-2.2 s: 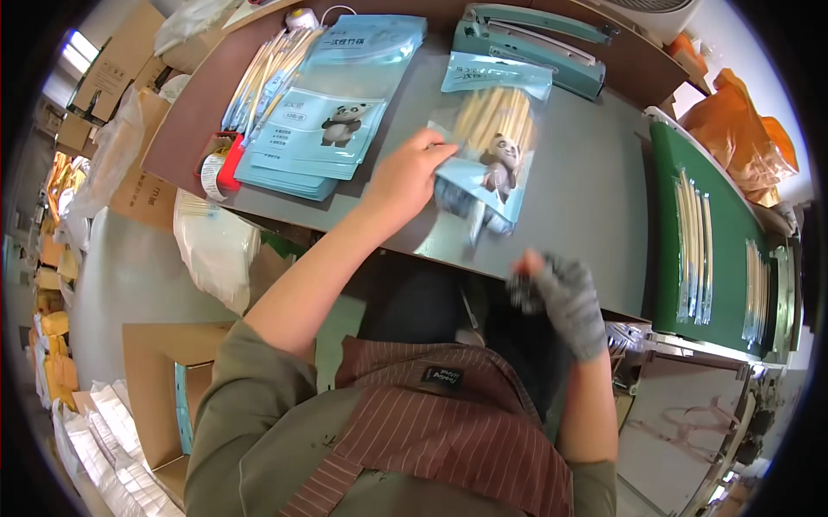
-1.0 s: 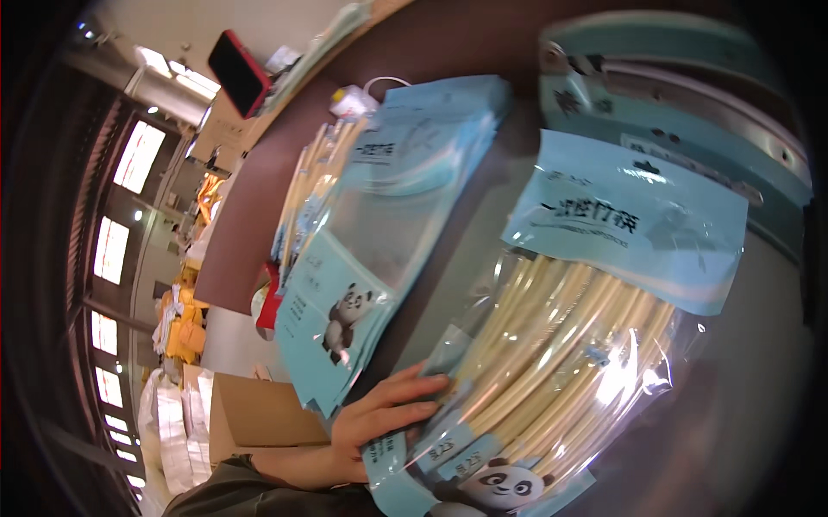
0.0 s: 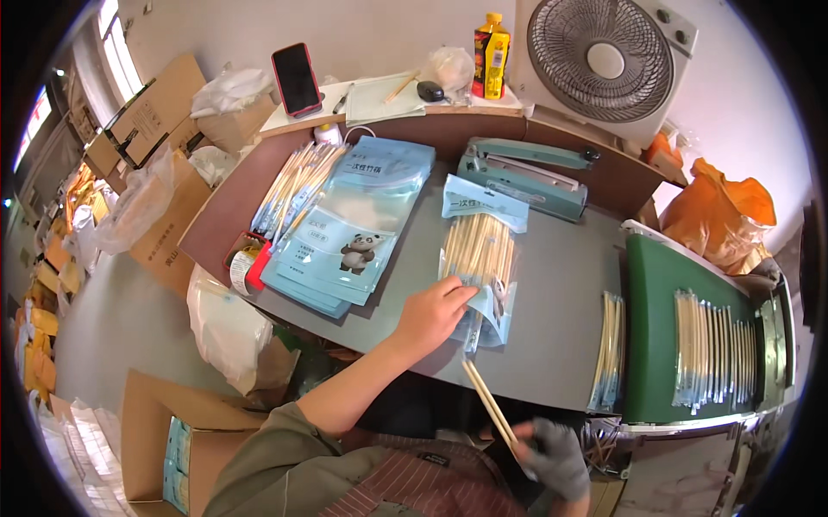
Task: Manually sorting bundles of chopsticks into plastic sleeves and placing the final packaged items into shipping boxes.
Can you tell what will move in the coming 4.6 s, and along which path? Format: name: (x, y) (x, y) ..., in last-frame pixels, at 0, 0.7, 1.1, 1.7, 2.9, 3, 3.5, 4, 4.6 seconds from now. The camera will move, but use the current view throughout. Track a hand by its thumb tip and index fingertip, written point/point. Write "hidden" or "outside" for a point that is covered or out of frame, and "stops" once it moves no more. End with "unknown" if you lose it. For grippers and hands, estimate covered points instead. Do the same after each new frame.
blue panda bag filled with chopsticks: (480, 256) (484, 327) (510, 258) (505, 215) (467, 274) (450, 271) (449, 256) stops
bundle of wrapped chopsticks: (608, 352) (608, 352) (608, 352) (608, 352) (608, 352) (608, 352) (611, 335) (566, 296) (553, 287)
left hand: (466, 309)/(477, 295) (412, 327)/(427, 312) (445, 191)/(462, 182) (449, 142)/(471, 145) (456, 338)/(472, 314) (466, 336)/(497, 309) (605, 334)/(597, 288) (553, 312)/(546, 264) (551, 311)/(544, 266)
right hand: (516, 449)/(519, 433) (576, 359)/(568, 335) (627, 230)/(609, 226) (603, 180)/(587, 169) (492, 378)/(495, 376) (512, 413)/(513, 408) (579, 380)/(608, 361) (538, 358)/(562, 331) (544, 335)/(554, 317)

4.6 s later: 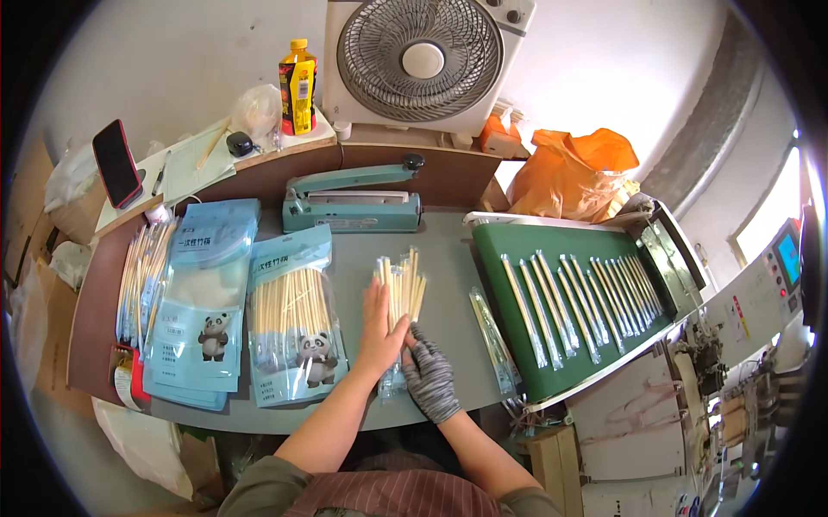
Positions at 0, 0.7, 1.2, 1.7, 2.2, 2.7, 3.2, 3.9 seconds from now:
bundle of wrapped chopsticks: (400, 310) (402, 320) (404, 318) (399, 318) (412, 318) (420, 328) (432, 327) (448, 267)
left hand: (411, 326)/(388, 287) (333, 288)/(331, 275) (312, 294)/(302, 282) (370, 309)/(356, 282) (384, 328)/(367, 292) (414, 323)/(384, 291) (432, 315)/(396, 282) (456, 316)/(380, 228)
right hand: (413, 353)/(415, 332) (438, 340)/(430, 342) (432, 341)/(422, 355) (546, 323)/(552, 321) (626, 295)/(638, 296) (469, 352)/(493, 314) (492, 296)/(506, 296) (444, 299)/(447, 253)

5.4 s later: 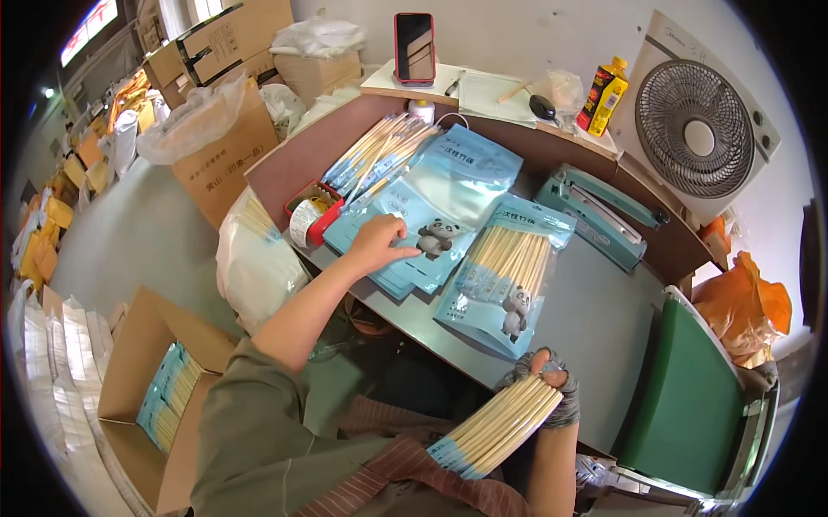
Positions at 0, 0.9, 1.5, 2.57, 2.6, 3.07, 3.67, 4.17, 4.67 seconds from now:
bundle of wrapped chopsticks: (499, 427) (526, 458) (542, 468) (502, 416) (499, 416) (485, 421) (464, 444) (499, 437) (579, 378)
blue panda plastic bag: (440, 207) (446, 201) (546, 264) (524, 343) (525, 348) (532, 365) (514, 391) (529, 395) (588, 370)
left hand: (410, 244)/(401, 238) (412, 227)/(406, 226) (536, 313)/(537, 302) (519, 314)/(522, 312) (518, 318)/(525, 316) (559, 368)/(564, 339) (530, 388)/(536, 367) (453, 407)/(455, 403) (511, 386)/(523, 383)
right hand: (556, 375)/(540, 373) (590, 418)/(577, 412) (590, 427)/(578, 417) (571, 359)/(562, 341) (568, 360)/(559, 342) (558, 360)/(555, 339) (552, 391)/(533, 378) (519, 443)/(505, 432) (554, 421)/(576, 413)

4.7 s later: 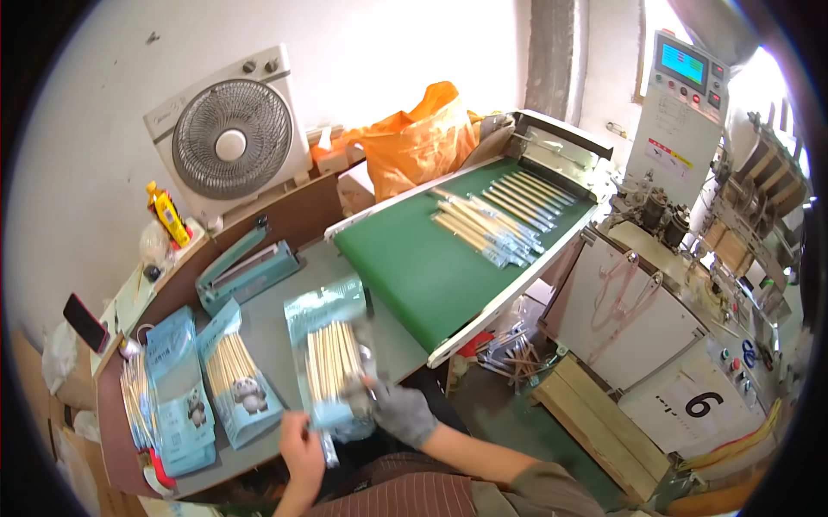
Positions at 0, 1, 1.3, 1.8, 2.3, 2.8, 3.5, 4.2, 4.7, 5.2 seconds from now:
blue panda bag filled with chopsticks: (238, 374) (238, 374) (238, 374) (238, 374) (238, 374) (238, 374) (238, 374) (260, 399) (279, 419) (269, 476)
bundle of wrapped chopsticks: (333, 368) (319, 372) (322, 371) (315, 379) (314, 381) (279, 370) (260, 346) (215, 369) (245, 405) outside
blue panda plastic bag: (331, 357) (320, 366) (325, 365) (317, 374) (312, 378) (260, 336) (238, 306) (216, 368) (257, 411) outside
wrapped pair of chopsticks: hidden (480, 233) (563, 323) hidden hidden hidden hidden hidden hidden hidden
left hand: (310, 429)/(308, 420) (323, 424)/(312, 399) (320, 435)/(306, 412) (295, 466)/(284, 445) (314, 457)/(304, 440) (192, 301)/(201, 305) (158, 260)/(171, 255) (251, 437)/(240, 413) (282, 464)/(272, 446) outside
right hand: (368, 402)/(368, 381) (509, 235)/(506, 224) (553, 356)/(552, 348) (467, 394)/(468, 391) (390, 406)/(372, 387) (300, 249)/(298, 257) (250, 190)/(253, 198) (290, 394)/(273, 392) (331, 368)/(302, 407) (243, 469)/(260, 498)

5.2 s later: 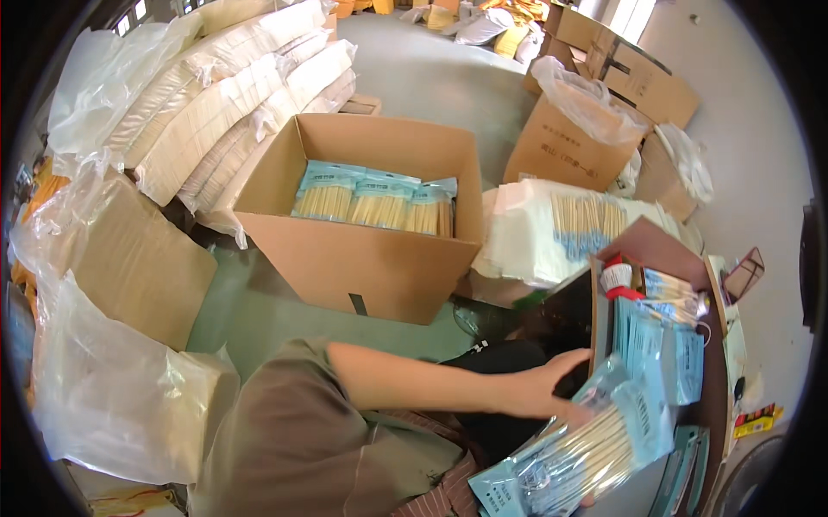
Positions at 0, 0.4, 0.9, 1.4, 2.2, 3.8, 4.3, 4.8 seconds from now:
blue panda bag filled with chopsticks: (582, 452) (456, 239) (392, 228) hidden hidden hidden hidden hidden
bundle of wrapped chopsticks: (580, 455) (462, 179) (414, 213) (415, 201) hidden hidden hidden hidden
blue panda plastic bag: (576, 446) (459, 196) (409, 219) (417, 200) hidden hidden hidden hidden
bundle of wrapped chopsticks: outside outside outside outside outside (614, 483) (603, 504) (600, 507)
left hand: (584, 432)/(593, 385) (452, 183)/(453, 184) (411, 203)/(398, 193) (666, 304)/(664, 299) (649, 299)/(651, 290) (615, 489)/(641, 456) (630, 497)/(643, 462) outside/(635, 493)
right hand: (608, 445)/(572, 417) (515, 208)/(495, 215) (537, 397)/(542, 374) (495, 495)/(508, 486) outside outside outside (634, 508)/(630, 502)

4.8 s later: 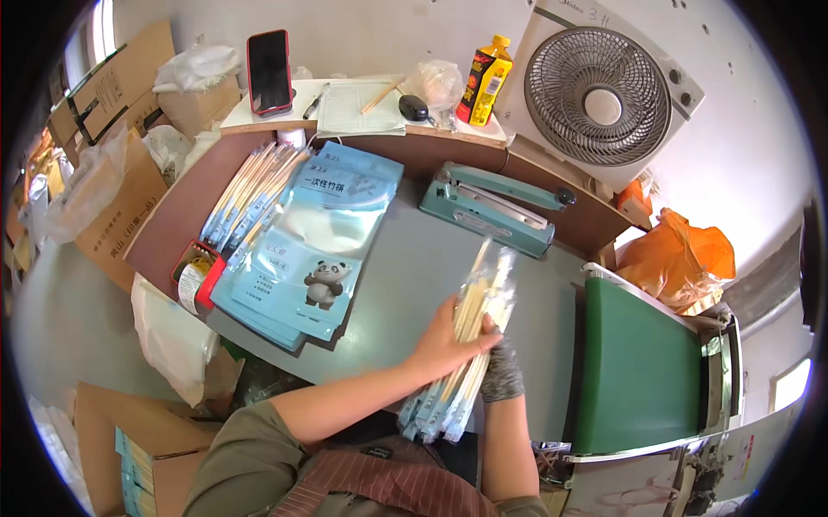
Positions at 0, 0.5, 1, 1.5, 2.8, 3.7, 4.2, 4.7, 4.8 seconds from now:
bundle of wrapped chopsticks: (463, 352) (522, 327) (462, 425) (409, 441) (464, 487) (419, 421) (442, 425) (533, 472) (507, 472)
blue panda plastic bag: (321, 240) (321, 240) (321, 240) (313, 243) (399, 280) (448, 348) (458, 393) (539, 341) (518, 343)
left hand: (493, 335)/(463, 300) (500, 367)/(489, 271) (476, 434)/(487, 417) (302, 286)/(292, 283) (417, 342)/(435, 322) (389, 431)/(394, 410) (383, 469)/(398, 462) (516, 301)/(539, 287) (504, 287)/(525, 274)
right hand: (482, 317)/(475, 306) (498, 373)/(537, 282) (504, 389)/(506, 332) (443, 375)/(429, 371) (502, 430)/(485, 416) (457, 467)/(450, 454) (448, 459)/(452, 445) (637, 351)/(626, 336) (620, 332)/(611, 324)

